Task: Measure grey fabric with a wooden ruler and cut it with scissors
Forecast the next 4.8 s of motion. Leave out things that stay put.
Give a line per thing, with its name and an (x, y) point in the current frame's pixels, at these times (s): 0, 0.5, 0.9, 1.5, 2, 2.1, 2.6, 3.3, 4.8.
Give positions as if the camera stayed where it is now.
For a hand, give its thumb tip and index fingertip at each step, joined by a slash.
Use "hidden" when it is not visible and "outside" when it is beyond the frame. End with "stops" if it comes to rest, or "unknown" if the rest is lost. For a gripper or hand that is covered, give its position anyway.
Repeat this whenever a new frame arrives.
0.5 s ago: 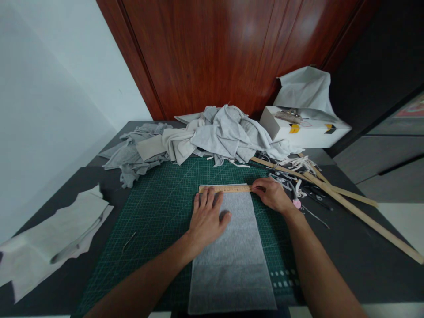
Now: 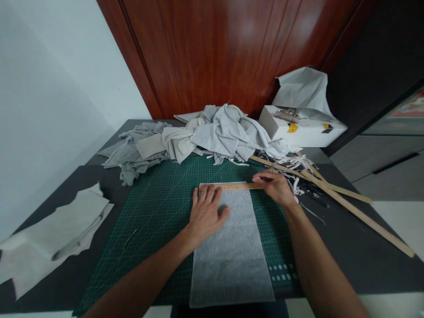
right hand: (253, 180)/(252, 179) (215, 176)/(215, 177) (205, 182)/(204, 184) (204, 183)/(200, 185) (206, 183)/(203, 186) (206, 183)/(203, 186) (208, 183)/(204, 186) (213, 183)/(209, 186) (224, 183)/(220, 186)

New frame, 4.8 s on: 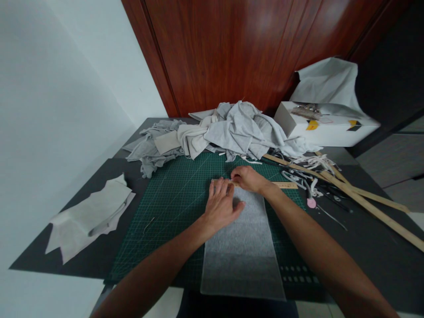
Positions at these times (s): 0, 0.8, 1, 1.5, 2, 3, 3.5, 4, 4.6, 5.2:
short wooden ruler: (254, 185) (254, 185) (254, 185) (254, 185) (254, 185) (254, 185) (254, 185) (254, 185) (254, 191) (257, 193)
left hand: (243, 201)/(235, 187) (249, 200)/(242, 188) (251, 201)/(244, 187) (254, 201)/(246, 187) (254, 201)/(248, 187) (255, 201)/(252, 185) (254, 201)/(251, 184) (252, 199)/(251, 185) (219, 190)/(226, 176) (234, 208)/(236, 191)
right hand: (236, 179)/(232, 182) (244, 178)/(239, 181) (242, 178)/(238, 181) (245, 179)/(242, 182) (247, 179)/(244, 181) (257, 178)/(253, 182) (265, 178)/(260, 182) (263, 173)/(260, 173) (266, 193)/(260, 190) (268, 194)/(261, 192)

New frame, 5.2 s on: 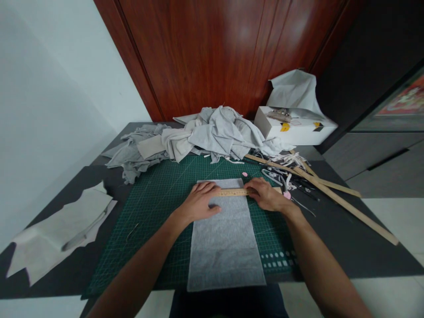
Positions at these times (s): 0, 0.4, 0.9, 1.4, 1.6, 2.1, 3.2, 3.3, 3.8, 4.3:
grey rectangular fabric piece: (224, 230) (224, 230) (224, 221) (226, 220) (230, 218) (228, 215) (232, 210) (232, 210) (232, 215) (234, 214)
short wooden ruler: (240, 192) (244, 187) (244, 188) (257, 181) (254, 180) (246, 177) (241, 187) (242, 186) (236, 193) (235, 191)
left hand: (219, 208)/(221, 191) (216, 202)/(215, 185) (214, 199)/(209, 184) (227, 217)/(229, 195) (232, 211)/(227, 191) (231, 211)/(228, 192) (209, 205)/(205, 201) (209, 205)/(205, 201) (216, 216)/(211, 206) (215, 207)/(211, 200)
right hand: (250, 192)/(244, 191) (255, 189)/(246, 186) (255, 190)/(246, 187) (266, 185)/(258, 180) (263, 186)/(255, 179) (257, 187)/(249, 179) (247, 189)/(242, 185) (247, 189)/(241, 185) (242, 196)/(236, 190) (242, 194)/(236, 187)

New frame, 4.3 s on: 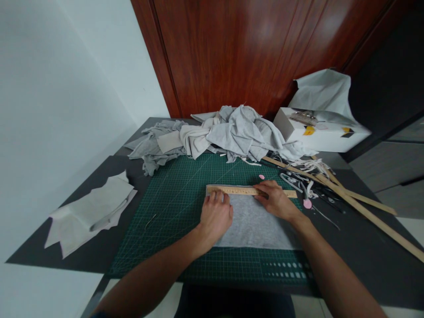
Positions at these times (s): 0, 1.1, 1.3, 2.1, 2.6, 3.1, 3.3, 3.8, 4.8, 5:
left hand: (230, 205)/(226, 198) (230, 205)/(224, 194) (229, 205)/(224, 194) (229, 202)/(226, 191) (229, 202)/(226, 191) (230, 201)/(227, 191) (233, 202)/(227, 192) (237, 206)/(236, 191) stops
right hand: (258, 195)/(252, 188) (258, 191)/(252, 188) (259, 192)/(252, 188) (280, 191)/(274, 189) (279, 191)/(273, 189) (279, 191)/(274, 189) (278, 190)/(272, 190) (276, 191)/(269, 190) (285, 189)/(280, 183) (282, 191)/(278, 187)

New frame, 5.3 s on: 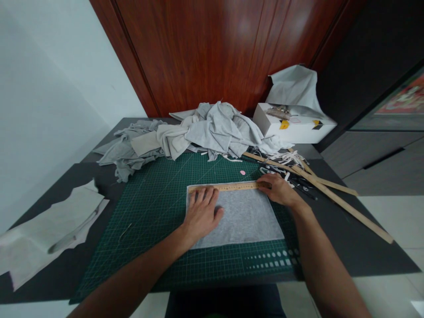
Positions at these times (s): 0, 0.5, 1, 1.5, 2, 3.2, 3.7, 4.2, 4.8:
small pink tailor's chalk: (242, 172) (242, 172) (242, 172) (242, 172) (242, 172) (243, 172) (211, 175) (190, 185) (190, 186)
left hand: (220, 208)/(219, 191) (220, 208)/(217, 191) (221, 208)/(218, 192) (221, 209)/(219, 191) (222, 207)/(219, 192) (232, 207)/(225, 189) (233, 208)/(226, 190) (232, 209)/(227, 193) (233, 210)/(227, 194)
right hand: (260, 187)/(256, 185) (260, 186)/(255, 185) (260, 186)/(256, 186) (261, 185)/(256, 186) (261, 185)/(256, 186) (242, 173)/(242, 173) (211, 176)/(212, 177) (194, 185)/(191, 186) (195, 186)/(191, 188)

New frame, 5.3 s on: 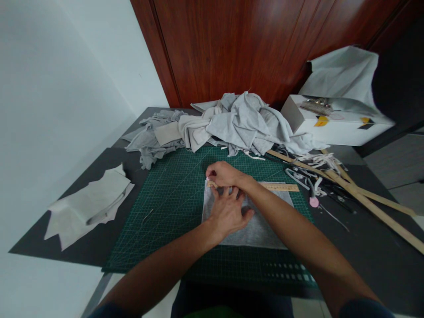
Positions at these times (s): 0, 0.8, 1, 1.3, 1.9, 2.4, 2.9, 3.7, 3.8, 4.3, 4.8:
small pink tailor's chalk: (208, 178) (216, 178) (212, 178) (222, 177) (225, 178) (226, 178) (230, 178) (242, 178) (240, 179) (246, 179) (252, 180)
right hand: (213, 179)/(208, 180) (221, 178)/(213, 180) (217, 178)/(211, 180) (225, 178)/(219, 180) (229, 179)/(224, 182) (231, 180)/(225, 181) (235, 180)/(229, 182) (245, 179)/(239, 182) (244, 179)/(239, 182) (249, 179)/(244, 181) (255, 180)/(250, 182)

